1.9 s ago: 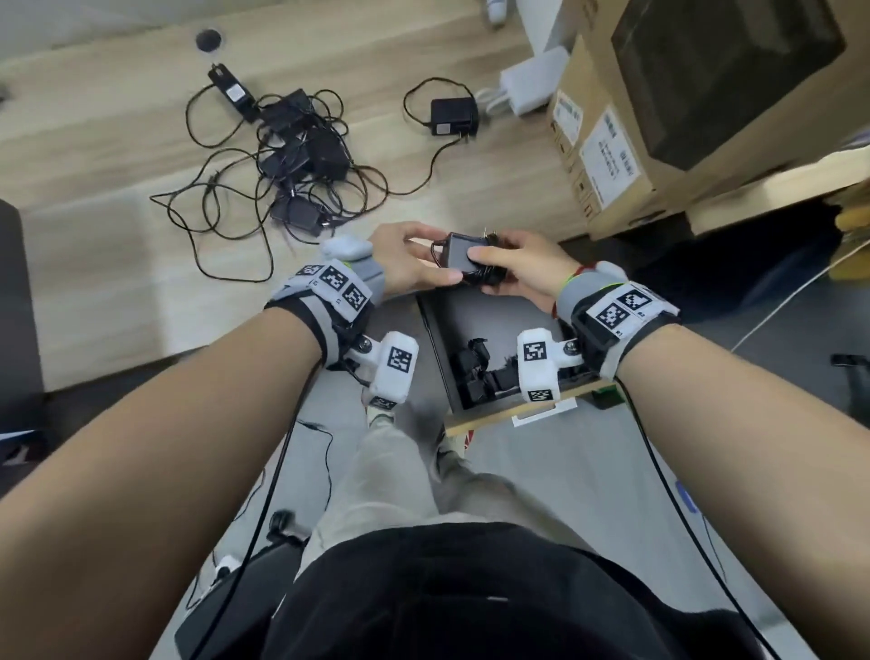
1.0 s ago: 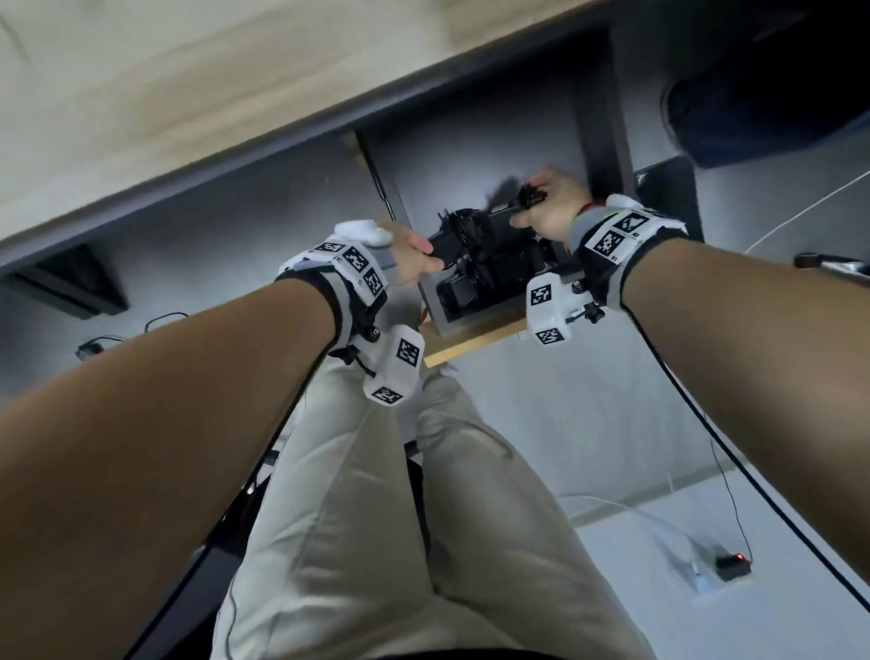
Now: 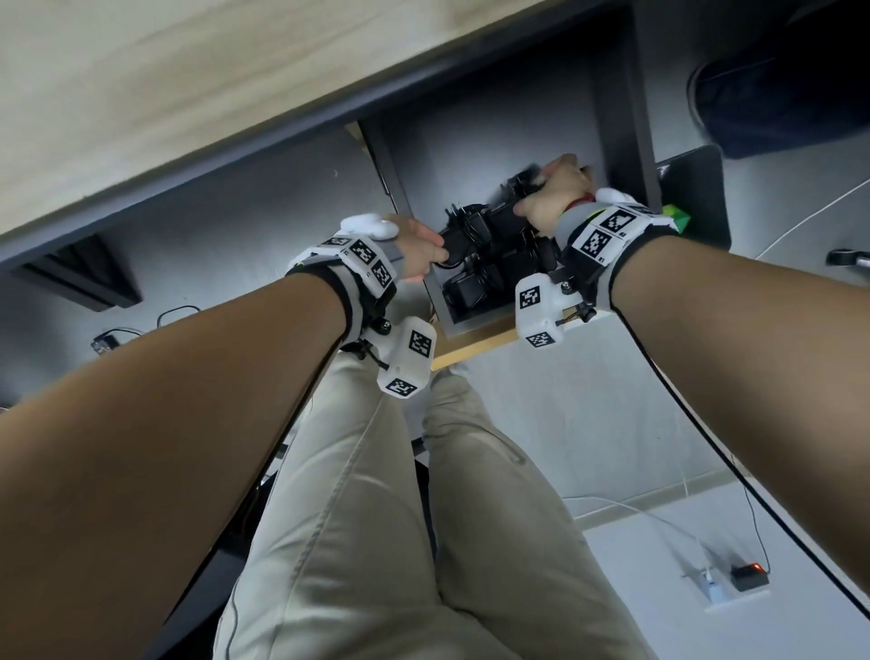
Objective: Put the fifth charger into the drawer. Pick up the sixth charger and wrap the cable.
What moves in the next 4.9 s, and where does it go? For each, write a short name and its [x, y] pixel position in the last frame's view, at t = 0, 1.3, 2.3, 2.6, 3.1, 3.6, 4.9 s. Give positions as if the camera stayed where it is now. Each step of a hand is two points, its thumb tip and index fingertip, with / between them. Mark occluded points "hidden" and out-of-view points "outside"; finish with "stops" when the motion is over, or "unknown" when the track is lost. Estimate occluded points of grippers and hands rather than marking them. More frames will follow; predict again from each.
left hand: [442, 254]/[441, 244] outside unknown
right hand: [519, 209]/[554, 174] outside unknown

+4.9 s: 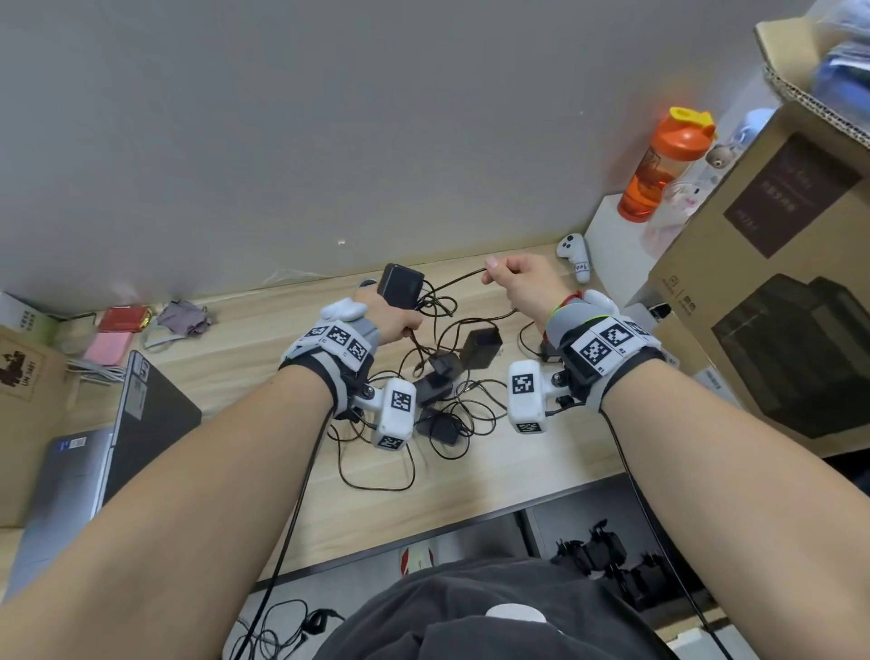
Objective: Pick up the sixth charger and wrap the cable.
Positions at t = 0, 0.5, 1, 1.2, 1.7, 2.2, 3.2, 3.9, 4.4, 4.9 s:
black charger with cable: [400, 286] [391, 260] [428, 226] [444, 227] [368, 173] [418, 239] [423, 202] [429, 204] [448, 218] [439, 216]
left hand: [422, 326]/[404, 324] [422, 285]/[400, 277] [459, 267]/[445, 251] [476, 271]/[466, 252] [417, 197]/[396, 210] [459, 271]/[425, 259] [435, 182]/[427, 203] [432, 182]/[438, 218] [441, 194]/[448, 222] [458, 199]/[436, 211]
right hand: [489, 259]/[485, 284] [489, 273]/[491, 295] [487, 265]/[488, 239] [498, 262]/[502, 226] [492, 311]/[496, 333] [489, 187]/[487, 207] [428, 268]/[420, 285] [431, 249]/[433, 274] [476, 208]/[468, 230] [462, 225]/[462, 242]

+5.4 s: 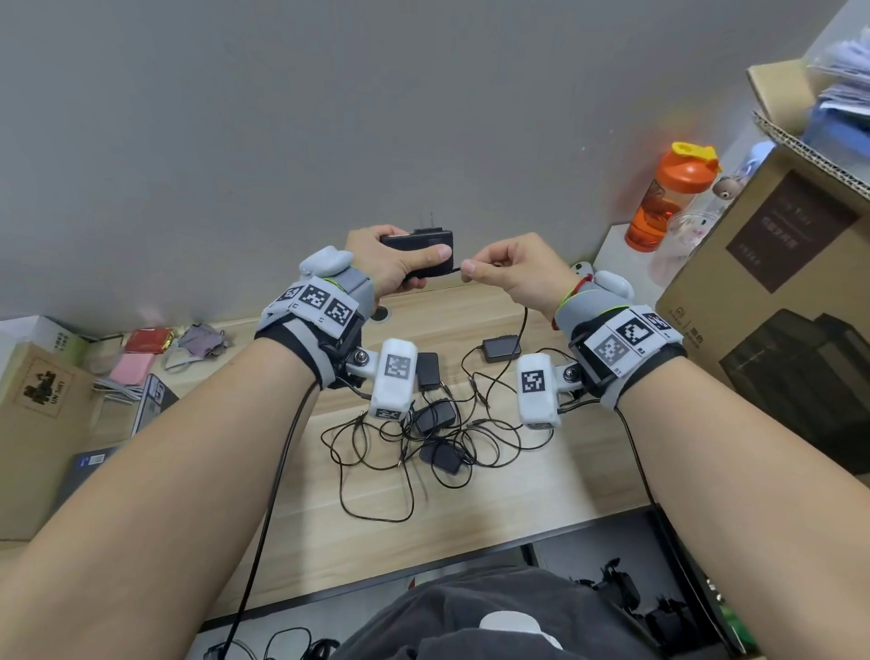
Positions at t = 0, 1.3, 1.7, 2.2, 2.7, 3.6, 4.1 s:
black charger with cable: [423, 250] [432, 225] [424, 254] [454, 266] [451, 237] [442, 274] [448, 276]
left hand: [451, 247]/[423, 247] [460, 231]/[431, 226] [448, 273]/[424, 256] [473, 293]/[452, 269] [474, 251]/[447, 241] [467, 300]/[440, 276] [470, 305]/[444, 280]
right hand: [462, 263]/[466, 278] [453, 267]/[443, 288] [443, 258]/[448, 274] [463, 230]/[478, 248] [468, 250]/[468, 282] [445, 234]/[460, 245] [461, 238]/[497, 232]

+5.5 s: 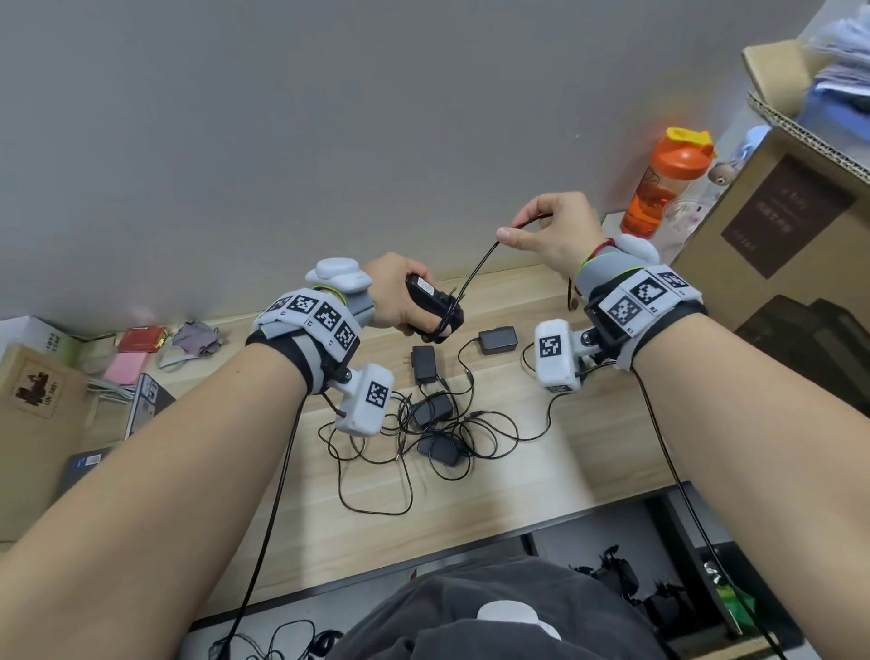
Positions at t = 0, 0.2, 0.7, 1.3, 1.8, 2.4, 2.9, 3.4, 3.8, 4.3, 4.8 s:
black charger with cable: [435, 303] [458, 291] [428, 218] [430, 268] [457, 242] [414, 219] [418, 231] [438, 242] [438, 245] [431, 258] [433, 276]
left hand: [447, 331]/[433, 305] [470, 319]/[454, 296] [455, 228]/[423, 221] [448, 289]/[428, 268] [477, 262]/[452, 242] [420, 216]/[408, 219] [429, 231]/[417, 218] [429, 232]/[437, 232] [433, 237]/[431, 235] [426, 249]/[430, 263] [429, 259]/[430, 276]
right hand: [497, 227]/[519, 231] [495, 229]/[522, 236] [454, 264]/[457, 284] [449, 214]/[454, 231] [474, 219]/[471, 242] [447, 248]/[441, 256] [437, 245]/[435, 240] [437, 253]/[464, 244] [448, 239]/[465, 241] [438, 259]/[447, 238] [462, 262]/[452, 254]

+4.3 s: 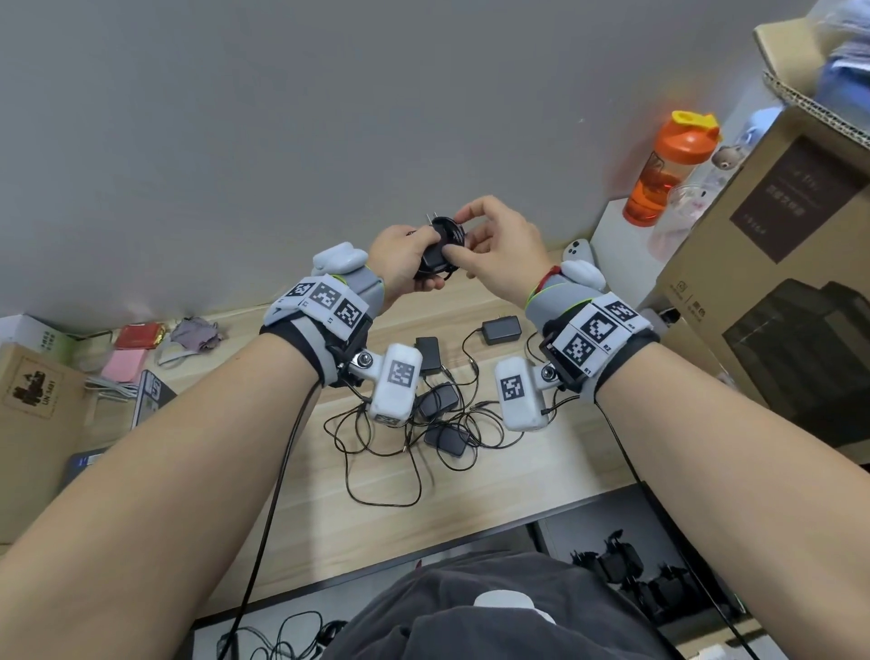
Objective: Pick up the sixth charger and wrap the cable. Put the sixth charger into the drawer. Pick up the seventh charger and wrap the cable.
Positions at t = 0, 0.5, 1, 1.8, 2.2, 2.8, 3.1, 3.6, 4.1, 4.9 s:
black charger with cable: [440, 246] [441, 266] [493, 329] [635, 439] [672, 515] [663, 558] [663, 547] [655, 552] [666, 547] hidden
left hand: [435, 237]/[439, 252] [437, 248]/[438, 265] [513, 317]/[505, 327] [668, 456]/[652, 439] [670, 530]/[649, 506] [640, 587]/[624, 559] [633, 591]/[619, 546] [628, 592]/[617, 539] [648, 589]/[628, 556] [502, 468]/[501, 464]
right hand: [448, 247]/[456, 226] [471, 250]/[460, 243] [515, 306]/[520, 307] [654, 410]/[664, 413] [680, 496]/[681, 501] [668, 549]/[677, 536] [670, 544]/[676, 524] [667, 553]/[674, 534] [667, 549]/[670, 535] [545, 457]/[541, 464]

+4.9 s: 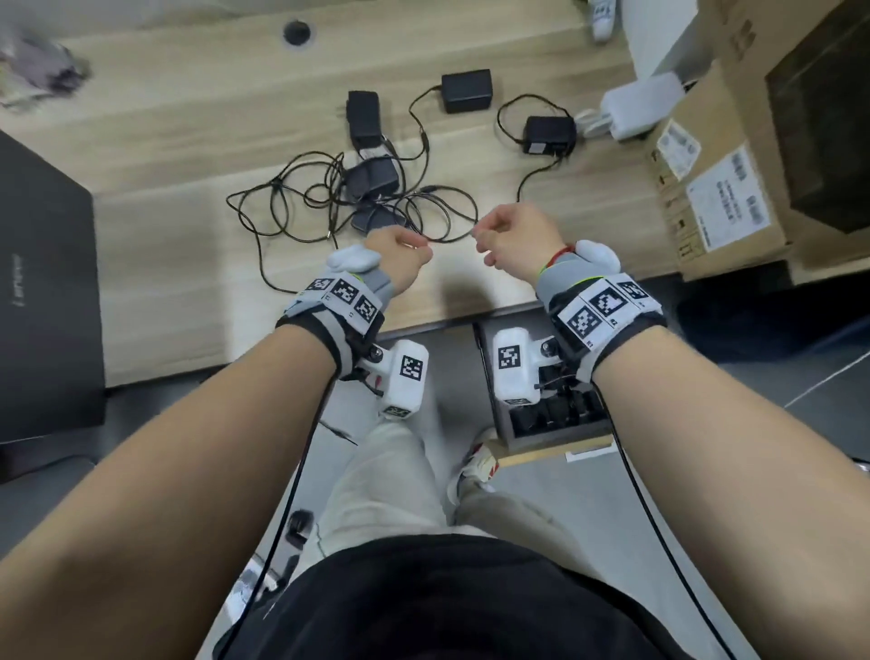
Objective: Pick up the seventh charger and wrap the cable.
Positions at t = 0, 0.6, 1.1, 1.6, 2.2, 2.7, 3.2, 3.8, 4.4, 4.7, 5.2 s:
black charger with cable: [377, 219] [373, 214] [379, 184] outside [296, 8] outside outside outside outside outside outside
left hand: [428, 249]/[428, 245] [366, 222]/[358, 215] [388, 184]/[373, 182] outside outside outside outside outside outside outside outside
right hand: [479, 234]/[473, 242] [378, 235]/[391, 207] [375, 210]/[387, 176] [287, 18]/[326, 14] outside outside outside outside outside outside outside

